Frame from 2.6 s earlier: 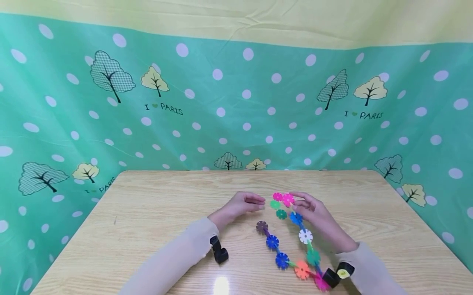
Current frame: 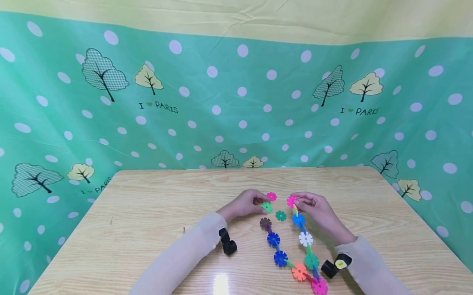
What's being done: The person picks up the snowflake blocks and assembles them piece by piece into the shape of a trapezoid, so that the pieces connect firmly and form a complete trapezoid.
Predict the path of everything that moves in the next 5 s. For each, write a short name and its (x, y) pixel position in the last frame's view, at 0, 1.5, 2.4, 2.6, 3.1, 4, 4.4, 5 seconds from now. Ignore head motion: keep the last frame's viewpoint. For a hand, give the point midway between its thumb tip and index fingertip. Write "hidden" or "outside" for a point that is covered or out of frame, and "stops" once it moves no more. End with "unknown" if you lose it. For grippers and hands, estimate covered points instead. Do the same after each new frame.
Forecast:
multicolored snowflake block chain: (305, 238) (285, 245) (249, 255) (244, 254) (238, 254) (235, 250) stops
light green snowflake block: (267, 207) (252, 202) (252, 219) (253, 221) (253, 222) stops
left hand: (268, 209) (251, 204) (251, 221) (252, 223) (253, 224) stops
right hand: (292, 200) (283, 206) (266, 220) (265, 222) (263, 226) stops

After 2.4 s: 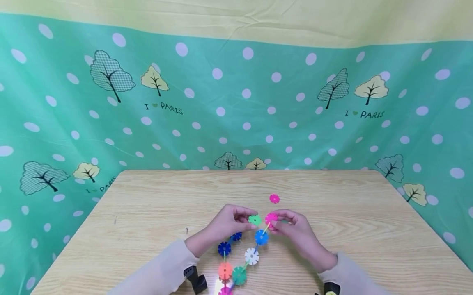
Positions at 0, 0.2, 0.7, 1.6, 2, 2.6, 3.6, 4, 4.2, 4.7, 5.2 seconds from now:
multicolored snowflake block chain: (252, 256) (247, 255) (241, 255) (238, 252) (238, 250) (237, 250) (236, 248) (236, 247) (236, 247) (236, 248) (241, 250)
light green snowflake block: (255, 220) (256, 222) (256, 223) (257, 227) (258, 224) (258, 226) (260, 226) (260, 226) (260, 225) (262, 228) hidden
left hand: (255, 222) (255, 225) (256, 226) (259, 230) (258, 226) (258, 228) (260, 229) (258, 227) (258, 227) (258, 229) (245, 212)
right hand: (270, 222) (269, 224) (267, 227) (267, 231) (267, 229) (267, 230) (267, 231) (267, 230) (265, 230) (261, 232) (267, 236)

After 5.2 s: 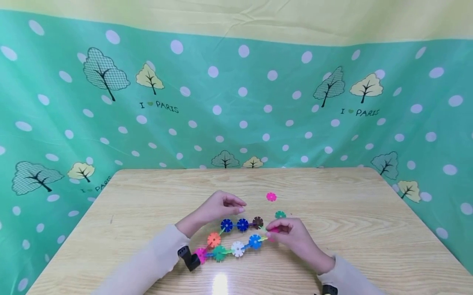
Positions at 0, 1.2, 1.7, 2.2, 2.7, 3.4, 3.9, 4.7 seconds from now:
multicolored snowflake block chain: (238, 248) (253, 256) (256, 259) (255, 258) (255, 258) (258, 261) (257, 253) (247, 246)
light green snowflake block: hidden (273, 232) (273, 233) (273, 231) (273, 231) (273, 233) (275, 227) (265, 219)
pink snowflake block: (271, 197) (271, 197) (271, 197) (269, 200) (274, 206) (271, 205) (260, 201) (252, 216)
left hand: (242, 210) (265, 195) (269, 197) (266, 200) (271, 206) (271, 207) (257, 202) (250, 216)
right hand: (264, 234) (276, 236) (276, 236) (277, 235) (277, 235) (276, 235) (277, 230) (268, 223)

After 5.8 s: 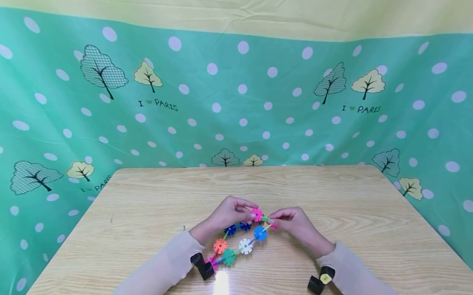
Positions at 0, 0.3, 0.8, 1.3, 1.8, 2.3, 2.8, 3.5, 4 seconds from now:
multicolored snowflake block chain: (245, 246) (243, 244) (242, 244) (240, 242) (241, 241) (242, 242) (243, 243) (250, 249) (261, 261)
pink snowflake block: (256, 215) (256, 216) (257, 217) (256, 215) (257, 215) (258, 215) (258, 217) (263, 221) (270, 232)
left hand: (253, 214) (253, 215) (254, 216) (253, 215) (254, 214) (255, 216) (256, 218) (245, 207) (256, 206)
right hand: (267, 222) (266, 223) (265, 224) (265, 223) (265, 221) (264, 220) (262, 220) (265, 223) (272, 231)

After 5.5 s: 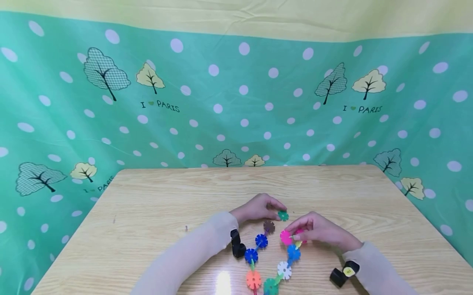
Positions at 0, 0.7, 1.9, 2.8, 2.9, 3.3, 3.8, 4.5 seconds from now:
multicolored snowflake block chain: (285, 270) (285, 271) (263, 251) (262, 247) (262, 246) (261, 246) (255, 248) (254, 248)
pink snowflake block: (287, 237) (286, 237) (262, 218) stops
dark green snowflake block: (282, 215) (277, 215) (247, 207) (252, 214) stops
left hand: (282, 217) (278, 215) (243, 207) (247, 214) (247, 215) (249, 216) stops
right hand: (289, 236) (288, 236) (262, 217) (263, 216) (263, 216) (264, 216) (259, 218) (258, 222)

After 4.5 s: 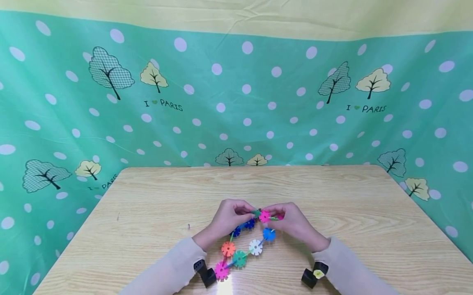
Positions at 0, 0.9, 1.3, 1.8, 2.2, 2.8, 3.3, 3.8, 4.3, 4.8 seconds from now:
multicolored snowflake block chain: (256, 247) (256, 250) (256, 250) (258, 248) (260, 249) (264, 250) (264, 250) (265, 251) stops
pink snowflake block: (265, 216) (265, 218) (264, 218) (267, 217) (269, 217) (274, 219) (274, 219) (275, 219) (273, 221) (268, 222)
dark green snowflake block: (257, 214) (258, 216) (257, 215) (257, 218) (261, 220) (265, 222) (265, 222) (266, 221) (265, 218) (260, 218)
left hand: (253, 215) (254, 219) (254, 218) (251, 215) (247, 207) (258, 208) (264, 213) (262, 212) (248, 209) (244, 213)

